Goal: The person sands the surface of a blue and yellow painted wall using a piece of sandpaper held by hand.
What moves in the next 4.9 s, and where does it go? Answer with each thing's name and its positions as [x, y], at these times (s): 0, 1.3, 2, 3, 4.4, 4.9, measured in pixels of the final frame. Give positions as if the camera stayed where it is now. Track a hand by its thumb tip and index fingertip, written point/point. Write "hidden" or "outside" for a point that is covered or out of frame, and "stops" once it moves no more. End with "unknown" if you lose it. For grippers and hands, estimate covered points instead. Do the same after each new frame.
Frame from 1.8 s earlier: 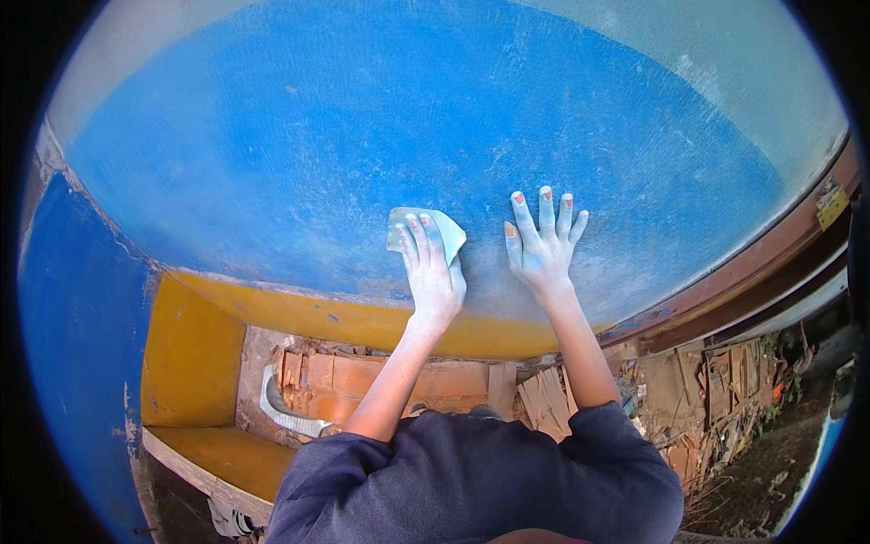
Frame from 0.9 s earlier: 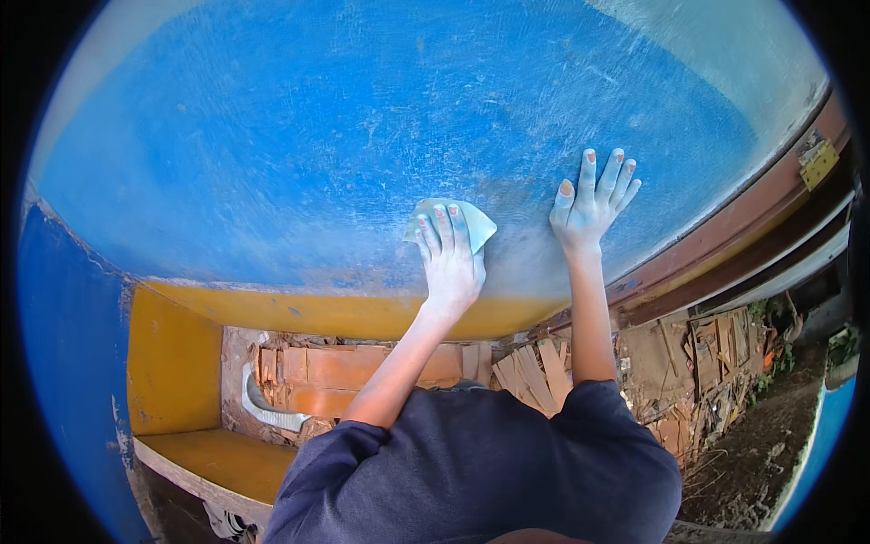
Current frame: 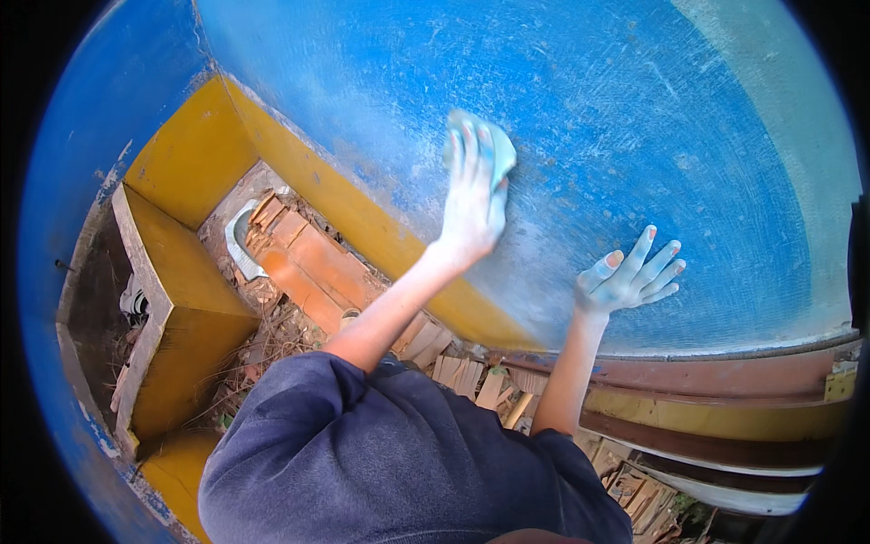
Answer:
pale green sandpaper sheet: [478, 148] [468, 181] [327, 37] [459, 114] [593, 221] [579, 235]
left hand: [498, 181]/[479, 129] [475, 200]/[470, 151] [359, 55]/[339, 28] [468, 149]/[473, 95] [492, 145]/[531, 126] [446, 162]/[472, 136]
right hand: [617, 258]/[647, 225] [519, 203]/[547, 166] [450, 131]/[466, 100] [503, 223]/[524, 203] [559, 223]/[613, 220] [525, 207]/[570, 221]

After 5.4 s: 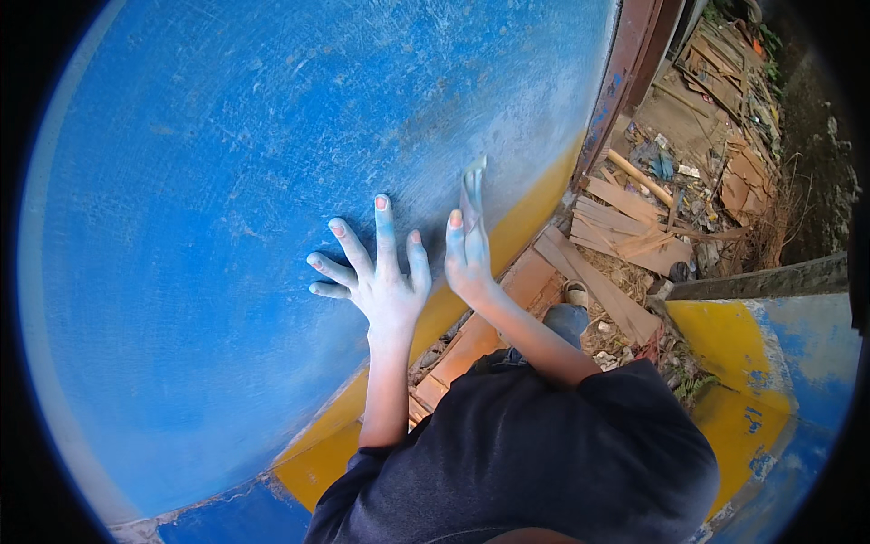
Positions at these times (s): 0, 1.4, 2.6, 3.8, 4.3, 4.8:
pale green sandpaper sheet: [473, 188] [560, 45] outside hidden hidden hidden
left hand: [411, 238]/[384, 204] [477, 191]/[435, 158] outside unknown
right hand: [456, 219]/[475, 180] [518, 77]/[545, 38] outside unknown

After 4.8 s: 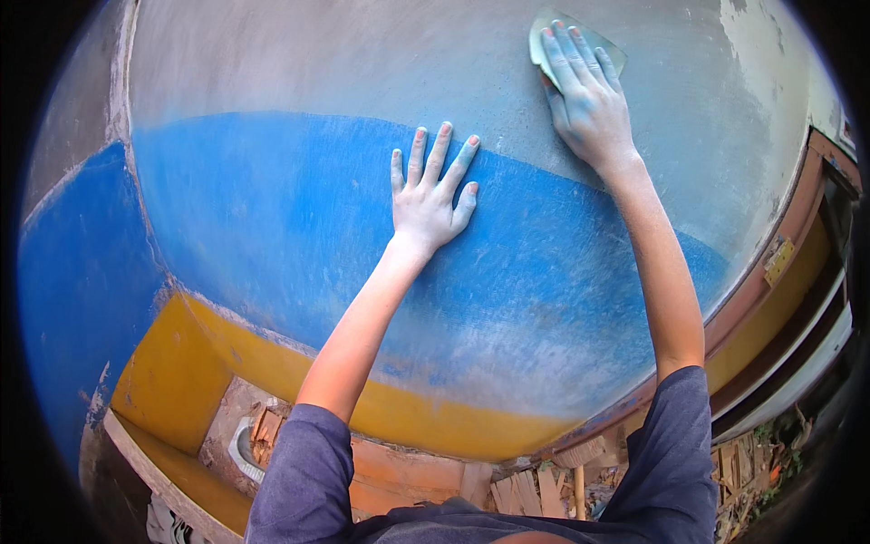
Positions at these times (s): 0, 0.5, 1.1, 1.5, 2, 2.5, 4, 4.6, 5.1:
pale green sandpaper sheet: [574, 53] [455, 119] [499, 157] [611, 85] [596, 203] [643, 248] [655, 335] [604, 386] [590, 390]
left hand: [469, 186]/[471, 143] [447, 206]/[445, 167] [438, 211]/[445, 173] [435, 211]/[441, 174] [438, 209]/[436, 167] [580, 214]/[592, 170] [578, 338]/[593, 310] [569, 356]/[589, 330] [566, 356]/[584, 329]
right hand: [551, 82]/[544, 36] [474, 127]/[442, 91] [506, 173]/[472, 147] [551, 140]/[544, 98] [594, 220]/[588, 185] [638, 265]/[644, 237] [628, 341]/[649, 334] [600, 372]/[613, 372] [602, 380]/[606, 379]

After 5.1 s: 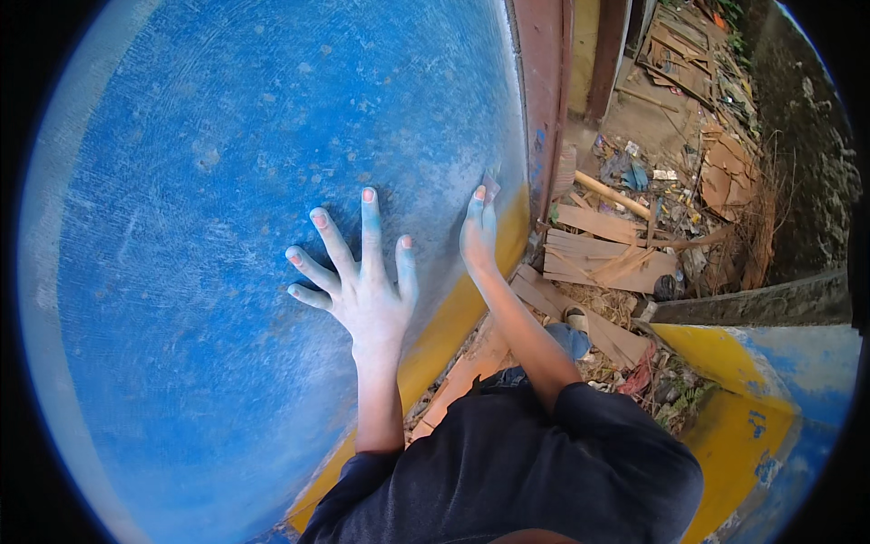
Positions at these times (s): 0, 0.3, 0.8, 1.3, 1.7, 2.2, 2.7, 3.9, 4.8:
pale green sandpaper sheet: [488, 190] [500, 198] [480, 152] [403, 40] [314, 7] [257, 287] [238, 378] [343, 317] [323, 351]
right hand: [482, 171]/[487, 153] [483, 190]/[496, 171] [459, 170]/[470, 135] [395, 120]/[383, 64] [328, 106]/[251, 84] [289, 268]/[225, 312] [280, 349]/[256, 364] [353, 262]/[301, 254] [331, 319]/[274, 297]

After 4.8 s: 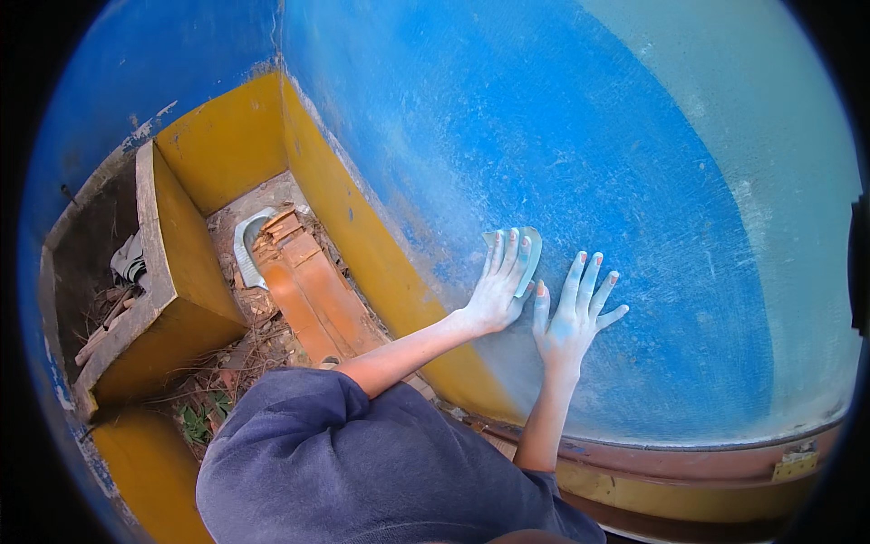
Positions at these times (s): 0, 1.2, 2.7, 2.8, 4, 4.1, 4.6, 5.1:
pale green sandpaper sheet: [514, 260] [436, 132] [392, 54] [393, 55] [371, 52] [348, 7] [347, 1] outside
left hand: [528, 264]/[519, 218] [470, 167]/[445, 131] [402, 82]/[394, 43] [403, 87]/[395, 49] [372, 69]/[371, 35] [359, 26]/[353, 3] [348, 21]/outside outside
right hand: [545, 288]/[584, 258] [522, 261]/[527, 233] [444, 164]/[463, 147] [443, 164]/[463, 147] [383, 63]/[404, 45] [370, 46]/[390, 29] [362, 22]/[382, 9] [347, 13]/[368, 4]

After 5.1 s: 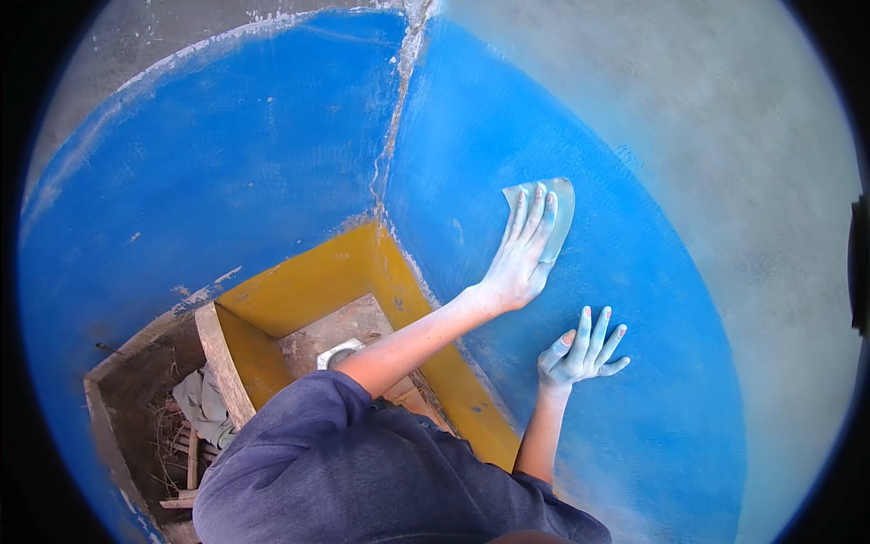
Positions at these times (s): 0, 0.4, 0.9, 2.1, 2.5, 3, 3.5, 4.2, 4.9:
pale green sandpaper sheet: [542, 218] [498, 144] [465, 58] [457, 191] [492, 128] [505, 168] [512, 133] [512, 161] [485, 225]
left hand: [553, 246]/[547, 191] [517, 199]/[507, 150] [486, 103]/[474, 55] [467, 202]/[477, 162] [493, 160]/[501, 108] [488, 190]/[528, 152] [494, 156]/[536, 127] [481, 164]/[517, 159] [474, 132]/[500, 101]
right hand: [573, 336]/[592, 308] [564, 315]/[580, 287] [512, 215]/[531, 193] [502, 228]/[516, 202] [504, 227]/[522, 206] [502, 202]/[550, 185] [493, 200]/[502, 176] [490, 200]/[502, 154] [482, 230]/[499, 206]

